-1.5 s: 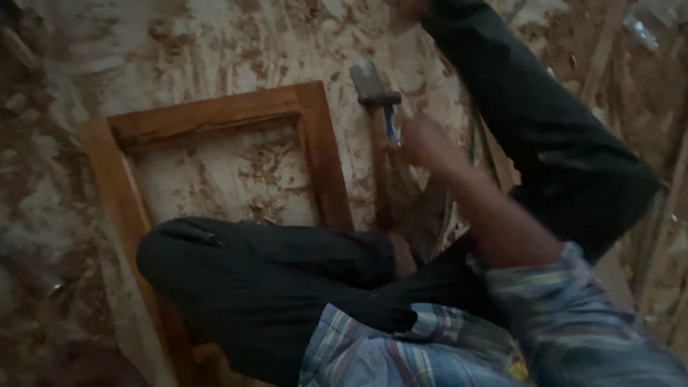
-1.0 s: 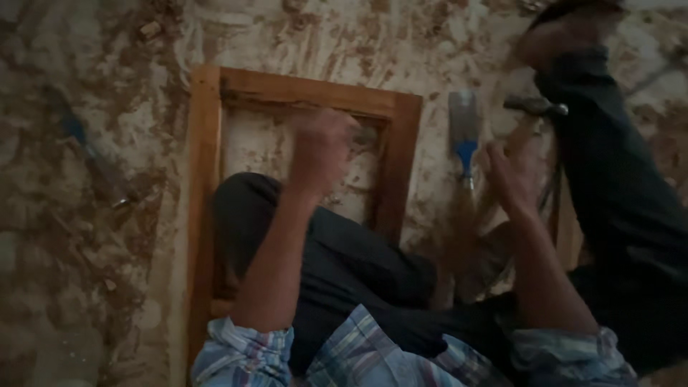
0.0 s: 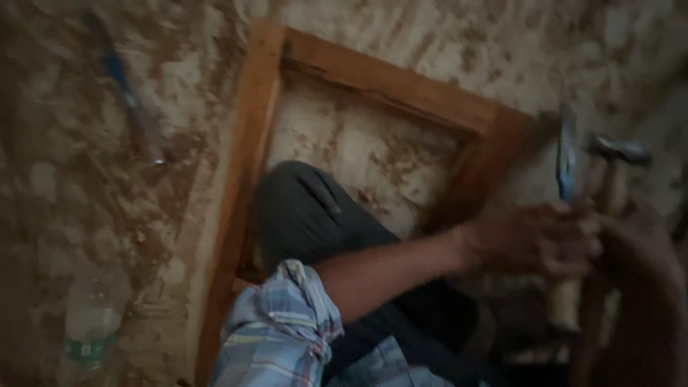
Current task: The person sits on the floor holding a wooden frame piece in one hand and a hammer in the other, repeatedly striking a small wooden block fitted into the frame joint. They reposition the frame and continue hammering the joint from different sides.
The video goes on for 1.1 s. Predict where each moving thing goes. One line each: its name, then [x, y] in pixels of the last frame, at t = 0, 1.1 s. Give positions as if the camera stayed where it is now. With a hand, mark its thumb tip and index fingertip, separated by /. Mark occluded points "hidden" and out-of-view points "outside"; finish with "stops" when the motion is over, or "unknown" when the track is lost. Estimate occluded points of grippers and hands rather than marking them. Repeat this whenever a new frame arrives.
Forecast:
ball-peen hammer with wooden handle: [609, 220] [653, 272]
wide chisel with blue neck and wooden handle: [565, 215] [513, 65]
left hand: [557, 255]/[585, 262] [548, 97]/[551, 72]
right hand: [580, 218]/[590, 205] [634, 256]/[648, 253]

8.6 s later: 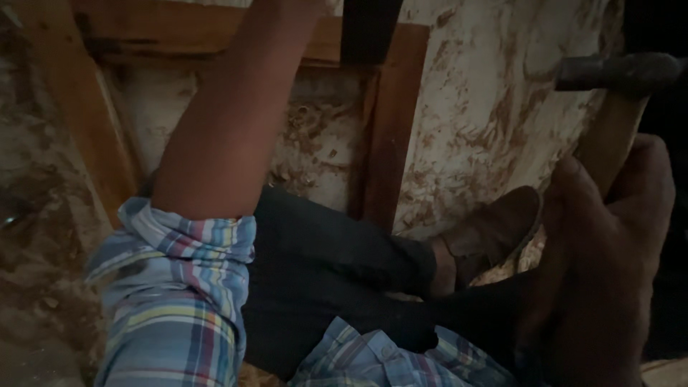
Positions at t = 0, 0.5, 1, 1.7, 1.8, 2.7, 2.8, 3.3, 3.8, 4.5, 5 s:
ball-peen hammer with wooden handle: [591, 177] [587, 184] [645, 185] outside outside hidden outside outside outside outside [655, 179]
wide chisel with blue neck and wooden handle: hidden hidden hidden outside outside outside outside [447, 14] [445, 13] outside [439, 37]
right hand: [567, 155]/[590, 147] [564, 157]/[591, 147] [623, 191]/[652, 165] outside outside unknown

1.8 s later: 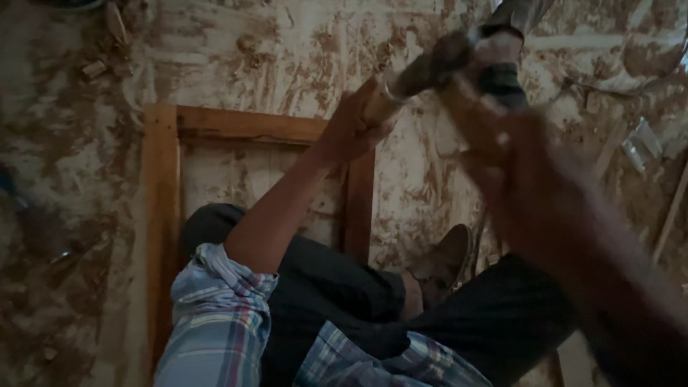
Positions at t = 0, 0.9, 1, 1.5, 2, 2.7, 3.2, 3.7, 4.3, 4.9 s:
ball-peen hammer with wooden handle: [489, 140] [609, 158] [486, 189] [560, 186] [568, 184] [532, 195] [513, 202] [528, 185] [491, 212] [541, 175]
wide chisel with blue neck and wooden handle: [376, 108] [384, 115] [382, 112] [381, 123] [382, 126] [380, 99] [374, 124] [346, 129] [327, 125] [372, 106]
left hand: [392, 119]/[394, 92] [398, 128]/[393, 84] [397, 128]/[397, 89] [393, 136]/[392, 104] [391, 139]/[383, 97] [406, 128]/[407, 92] [386, 157]/[381, 93] [385, 127]/[368, 131] [359, 124]/[350, 126] [392, 113]/[391, 101]
right hand: [499, 170]/[500, 144] [532, 210]/[557, 167] [473, 198]/[489, 163] [509, 214]/[544, 180] [486, 220]/[524, 188] [529, 197]/[526, 176] [507, 211]/[514, 187] [527, 201]/[529, 171] [490, 216]/[483, 191] [545, 232]/[553, 202]

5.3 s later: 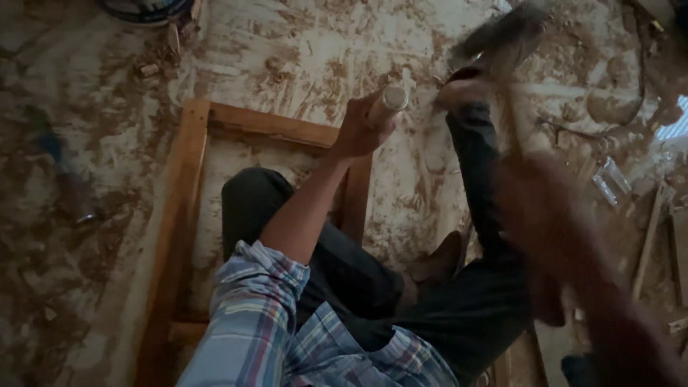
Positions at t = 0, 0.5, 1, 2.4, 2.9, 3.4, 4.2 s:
ball-peen hammer with wooden handle: [516, 151] [606, 164] [606, 216] [554, 226] [540, 174] [541, 183] [464, 165]
wide chisel with blue neck and wooden handle: [378, 113] [382, 114] [379, 117] [379, 123] [380, 124] [370, 127] [376, 127]
left hand: [393, 118]/[397, 92] [398, 122]/[398, 101] [395, 124]/[397, 98] [394, 132]/[395, 117] [399, 132]/[402, 108] [384, 147]/[388, 118] [394, 143]/[400, 121]
right hand: [489, 187]/[495, 187] [535, 182]/[533, 182] [545, 189]/[542, 189] [497, 198]/[505, 199] [486, 201]/[492, 205] [508, 215]/[511, 208] [465, 196]/[473, 189]

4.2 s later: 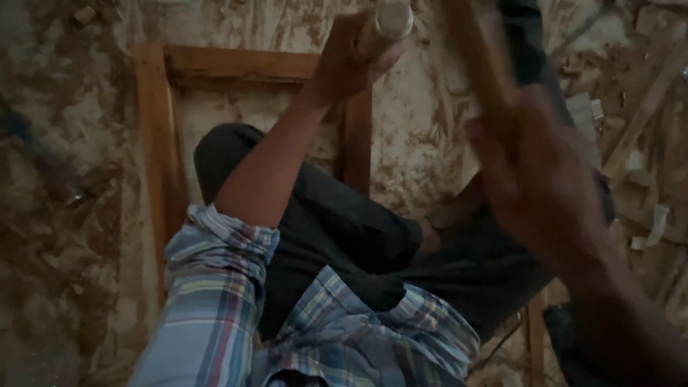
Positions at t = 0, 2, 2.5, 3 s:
ball-peen hammer with wooden handle: [489, 81] [523, 137] [512, 139] [508, 143]
wide chisel with blue neck and wooden handle: [372, 41] [288, 21] [309, 59] [317, 64]
left hand: [399, 60]/[403, 26] outside/[283, 22] [312, 41]/[308, 52] [325, 47]/[325, 56]
right hand: [491, 128]/[503, 115] [510, 149]/[498, 157] [501, 150]/[491, 157] [497, 153]/[491, 172]

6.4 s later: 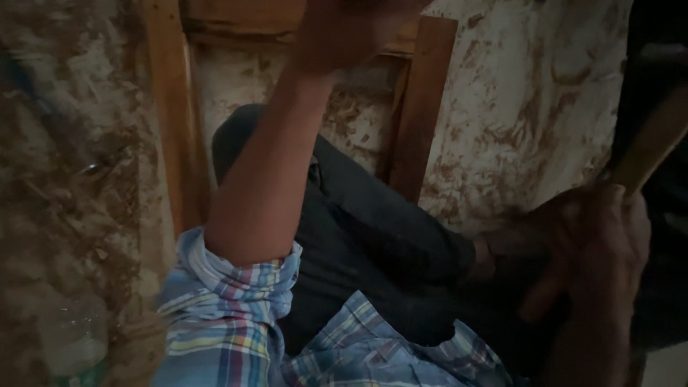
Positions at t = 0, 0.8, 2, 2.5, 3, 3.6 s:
ball-peen hammer with wooden handle: [634, 167] [619, 42] outside outside [597, 151] [600, 154]
left hand: [408, 14]/[401, 21] outside outside unknown
right hand: [618, 184]/[591, 196] [629, 161]/[678, 138] [600, 151]/[604, 109] outside [574, 184]/[558, 174] [578, 181]/[557, 175]

